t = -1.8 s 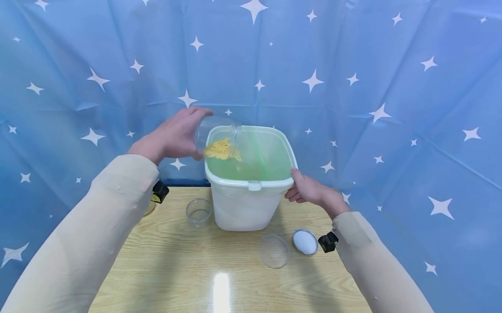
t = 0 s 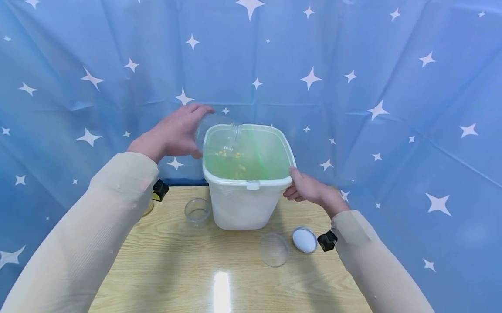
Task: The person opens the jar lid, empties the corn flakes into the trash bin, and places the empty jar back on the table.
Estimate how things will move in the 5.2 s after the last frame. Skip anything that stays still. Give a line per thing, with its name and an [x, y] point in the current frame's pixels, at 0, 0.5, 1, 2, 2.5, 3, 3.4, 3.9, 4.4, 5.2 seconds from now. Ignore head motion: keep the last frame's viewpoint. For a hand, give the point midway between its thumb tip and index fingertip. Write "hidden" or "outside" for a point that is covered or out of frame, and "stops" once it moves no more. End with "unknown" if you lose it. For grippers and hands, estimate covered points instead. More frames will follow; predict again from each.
wide clear plastic jar: [217, 136] [217, 133] [218, 134] [206, 135] [194, 135] [177, 142] [169, 150] [164, 168] [166, 192] [168, 211]
left hand: [212, 133] [213, 131] [212, 132] [204, 131] [193, 134] [178, 144] [168, 154] [162, 172] [163, 197] [167, 215]

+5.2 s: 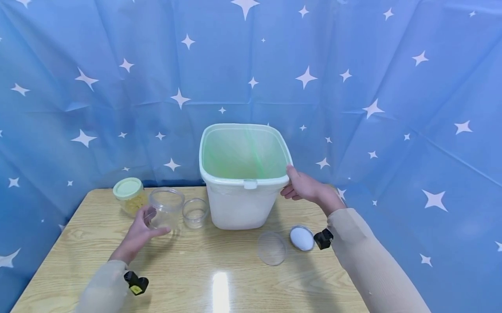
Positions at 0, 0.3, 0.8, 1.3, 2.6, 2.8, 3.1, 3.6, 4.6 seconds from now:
light green jar lid: [128, 188] [128, 188] [128, 188] [128, 188] [128, 188] [128, 188] [128, 188] [129, 188] [125, 199]
left hand: [165, 215] [166, 216] [168, 223] [169, 225] [150, 227] [138, 223] [130, 213] [136, 204] [134, 210]

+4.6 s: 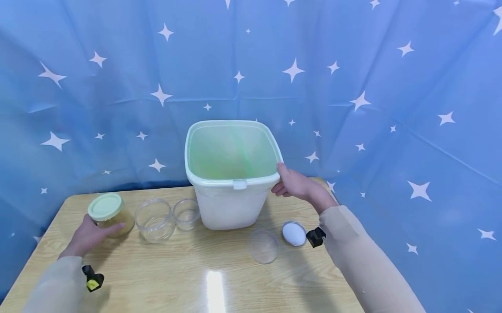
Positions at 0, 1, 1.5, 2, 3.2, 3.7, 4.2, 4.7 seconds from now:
clear screw-top jar of corn flakes: [115, 219] [114, 233] [116, 238] [124, 247] [164, 253] [185, 251] [203, 251] [210, 252]
light green jar lid: [105, 206] [104, 222] [110, 224] [122, 231] [169, 237] [194, 236] [216, 238] [225, 235]
left hand: [117, 216] [120, 234] [122, 237] [130, 245] [172, 253] [194, 253] [210, 255] [219, 255]
right hand: [280, 173] [281, 174] [280, 174] [280, 173] [283, 230] [254, 245] [229, 247] [231, 245]

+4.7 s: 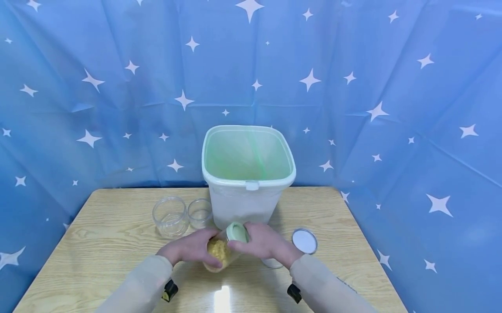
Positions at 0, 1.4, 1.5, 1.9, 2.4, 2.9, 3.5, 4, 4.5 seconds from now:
light green jar lid: [237, 234] [237, 246] stops
left hand: [230, 254] [223, 262] stops

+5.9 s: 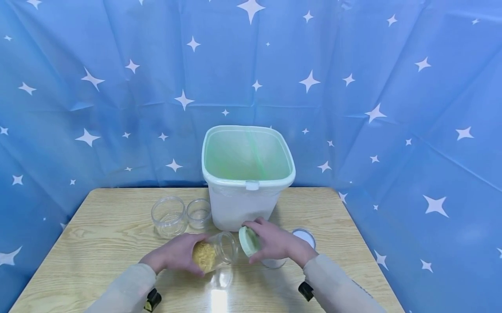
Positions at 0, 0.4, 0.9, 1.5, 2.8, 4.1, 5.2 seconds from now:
clear screw-top jar of corn flakes: [214, 253] [212, 252] [208, 252] [206, 252] [199, 245] [170, 204] [173, 162]
light green jar lid: [249, 242] [252, 249] [244, 252] stops
left hand: [213, 257] [210, 255] [207, 256] [205, 256] [198, 251] [171, 208] [176, 169]
right hand: [252, 243] [256, 249] [249, 253] [250, 256] [279, 245] [309, 182] [297, 178]

